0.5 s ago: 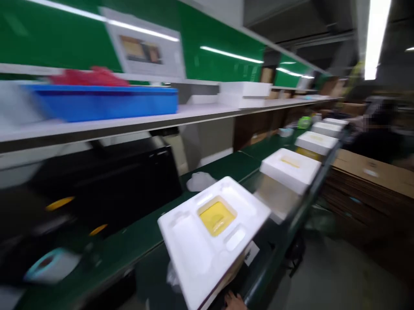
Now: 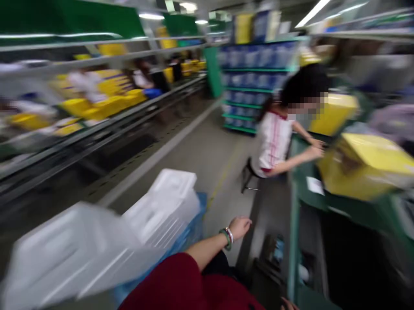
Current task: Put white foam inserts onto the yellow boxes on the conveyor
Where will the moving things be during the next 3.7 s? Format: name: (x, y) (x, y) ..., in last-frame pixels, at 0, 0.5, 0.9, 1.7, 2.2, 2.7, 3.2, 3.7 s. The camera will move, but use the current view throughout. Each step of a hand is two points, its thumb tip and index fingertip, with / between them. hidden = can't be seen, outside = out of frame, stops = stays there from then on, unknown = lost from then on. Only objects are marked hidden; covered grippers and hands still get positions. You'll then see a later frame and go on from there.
white foam insert: (61, 250) (15, 261) (24, 221) (175, 216) (221, 185) outside outside outside
white foam insert: hidden hidden (25, 281) (57, 265) (140, 232) (215, 201) (258, 205) (294, 228)
left hand: (248, 226)/(251, 225) (97, 235)/(82, 233) (100, 227)/(91, 218) (102, 233)/(84, 232) unknown

